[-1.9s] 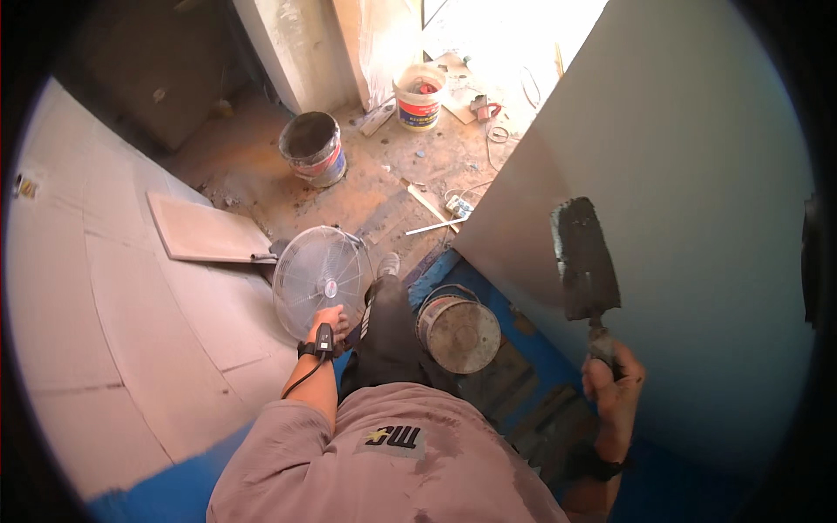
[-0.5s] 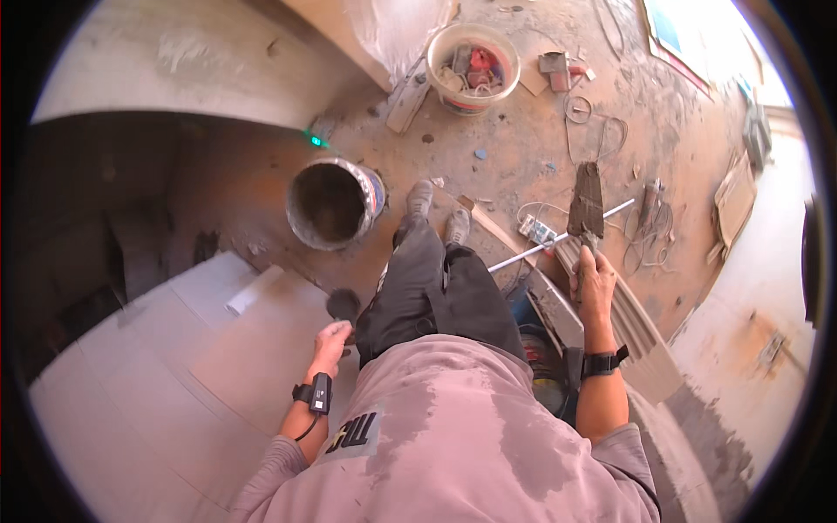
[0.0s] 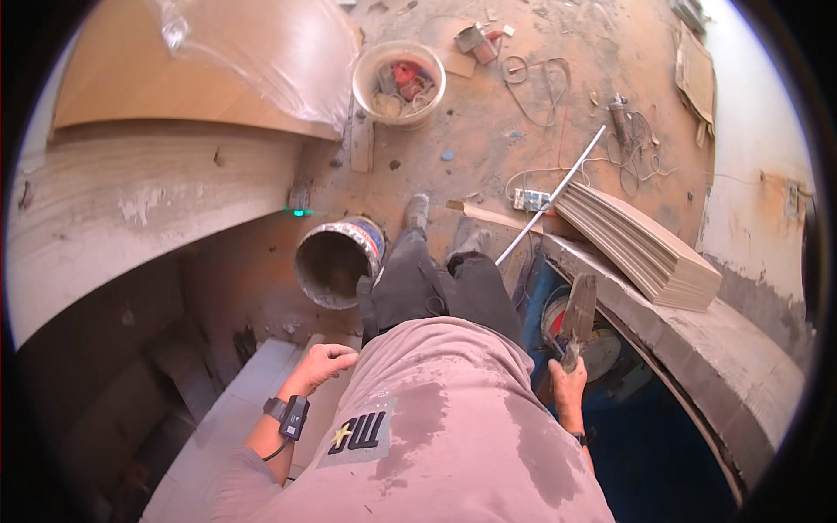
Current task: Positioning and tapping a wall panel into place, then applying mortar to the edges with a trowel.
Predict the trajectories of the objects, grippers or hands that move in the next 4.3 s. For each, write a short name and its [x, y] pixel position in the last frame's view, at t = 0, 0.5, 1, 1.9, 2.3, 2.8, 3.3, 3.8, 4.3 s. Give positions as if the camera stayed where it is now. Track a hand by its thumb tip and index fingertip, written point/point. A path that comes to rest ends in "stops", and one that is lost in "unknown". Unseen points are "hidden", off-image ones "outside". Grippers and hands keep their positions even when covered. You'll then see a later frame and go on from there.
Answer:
mortar trowel: [578, 318] [542, 355] [518, 372] [571, 310] [482, 222] [506, 215] [569, 238] [562, 185] [500, 102]
left hand: [356, 357]/[355, 356] [374, 355]/[376, 348] [374, 315]/[372, 312] [390, 251]/[382, 247] [406, 252]/[419, 246] [423, 234]/[434, 225] [416, 219]/[416, 209] [356, 220]/[357, 218] [330, 155]/[334, 162]
right hand: [553, 361]/[562, 356] [508, 387]/[515, 384] [476, 393]/[477, 394] [523, 343]/[534, 339] [462, 279]/[476, 268] [470, 289]/[478, 268] [526, 292]/[533, 285] [555, 229]/[561, 228] [494, 147]/[509, 143]

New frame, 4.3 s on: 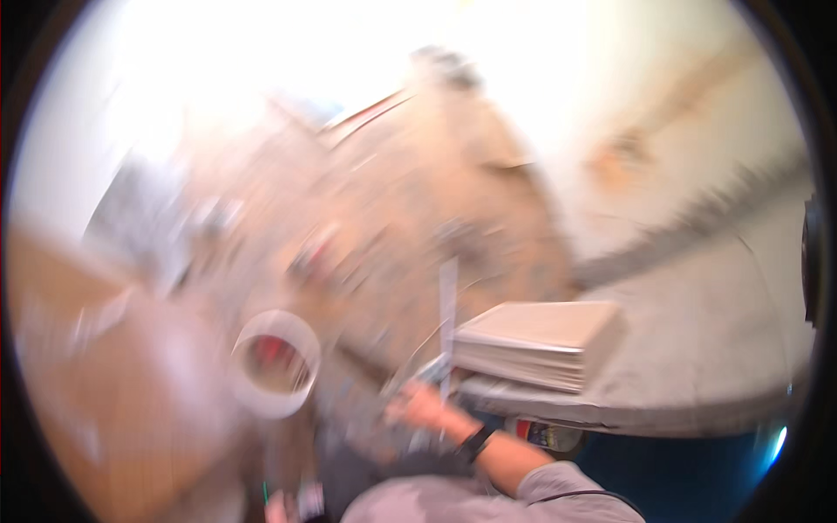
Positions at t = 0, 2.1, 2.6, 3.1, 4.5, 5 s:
mortar trowel: [370, 370] [311, 506] [329, 508] outside hidden hidden
right hand: [392, 415]/[398, 398] [301, 512]/[300, 512] [312, 518]/[311, 519] outside unknown

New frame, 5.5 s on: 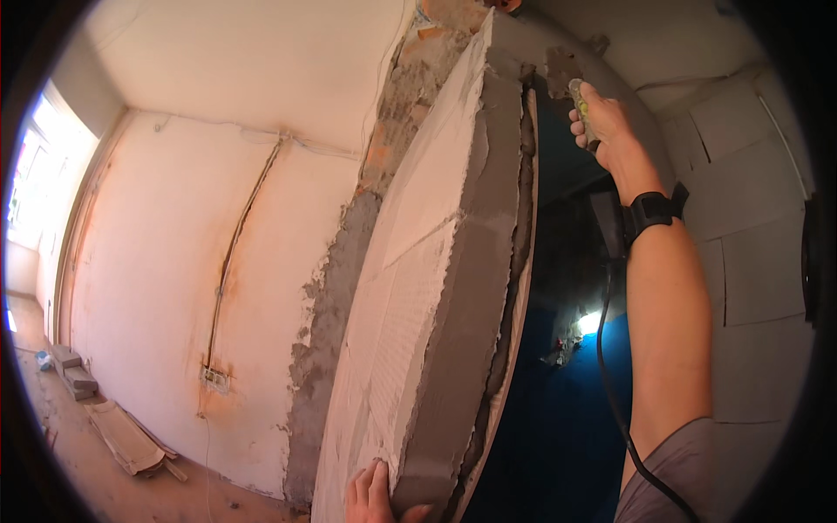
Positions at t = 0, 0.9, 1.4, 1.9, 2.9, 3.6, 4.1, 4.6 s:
mortar trowel: [566, 78] [564, 86] [552, 111] [539, 87] [562, 82] [554, 91] [549, 113] [567, 129]
right hand: [578, 88]/[572, 104] [591, 100]/[579, 113] [571, 118]/[571, 137] [564, 90]/[556, 99] [564, 96]/[566, 114] [579, 99]/[573, 111] [551, 122]/[552, 145] [580, 154]/[570, 169]

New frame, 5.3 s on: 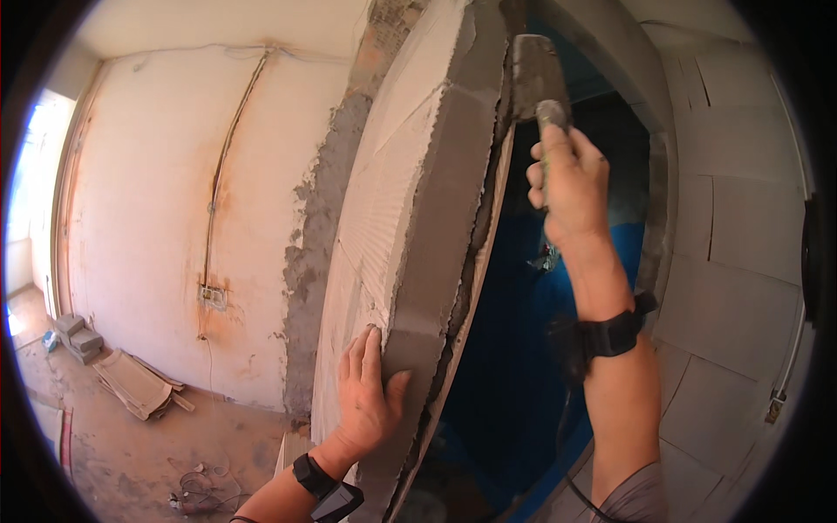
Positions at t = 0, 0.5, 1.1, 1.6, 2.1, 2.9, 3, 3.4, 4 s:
mortar trowel: [540, 86] [572, 137] [517, 189] [476, 290] [521, 312] [523, 161] [533, 156] [524, 126] [485, 387]
left hand: [400, 376]/[372, 331] [398, 371]/[373, 329] [396, 366]/[369, 323] [407, 367]/[382, 323] stops
right hand: [547, 124]/[539, 141] [565, 160]/[559, 173] [500, 255]/[509, 240] [509, 369]/[476, 359] [497, 386]/[494, 379] [526, 214]/[518, 232] [535, 206]/[532, 226] [564, 150]/[552, 186] [475, 463]/[478, 454]

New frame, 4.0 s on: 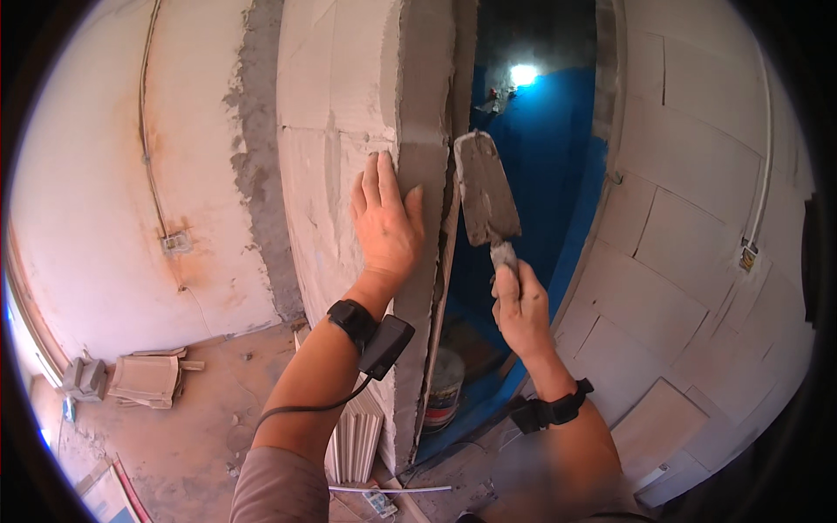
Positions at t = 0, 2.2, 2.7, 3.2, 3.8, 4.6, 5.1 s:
mortar trowel: [488, 196] outside outside [571, 512] [508, 296] [412, 180] [503, 190]
right hand: [502, 270]/[497, 266] outside outside outside [530, 355]/[538, 335] [482, 219]/[479, 221] [545, 227]/[545, 236]

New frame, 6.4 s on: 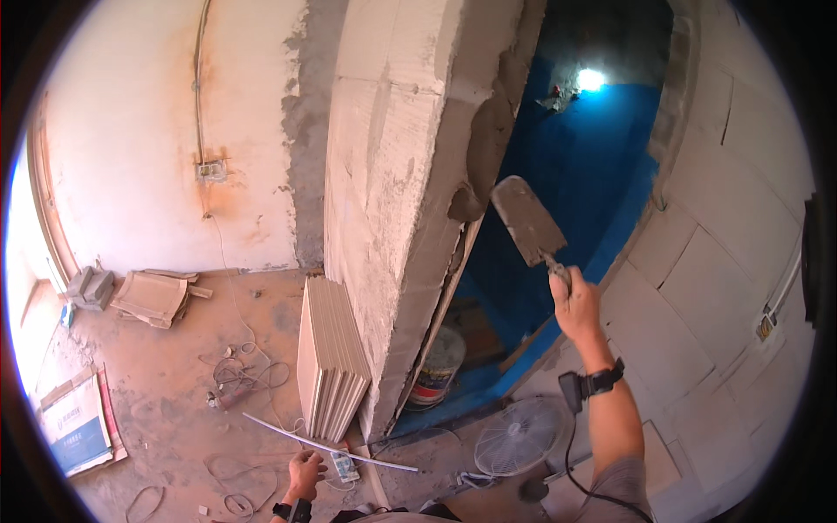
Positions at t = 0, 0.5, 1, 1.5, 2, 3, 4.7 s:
mortar trowel: [532, 228] [492, 214] [470, 258] [501, 390] outside outside [434, 332]
left hand: [318, 458]/[316, 454] [303, 458]/[302, 457] [283, 471]/[283, 470] [318, 455]/[317, 453] [380, 491]/[372, 489] [367, 517]/[358, 514] outside
right hand: [550, 276]/[562, 281] [470, 275]/[481, 280] [463, 315]/[459, 322] [478, 430]/[486, 433] outside outside [466, 373]/[465, 361]

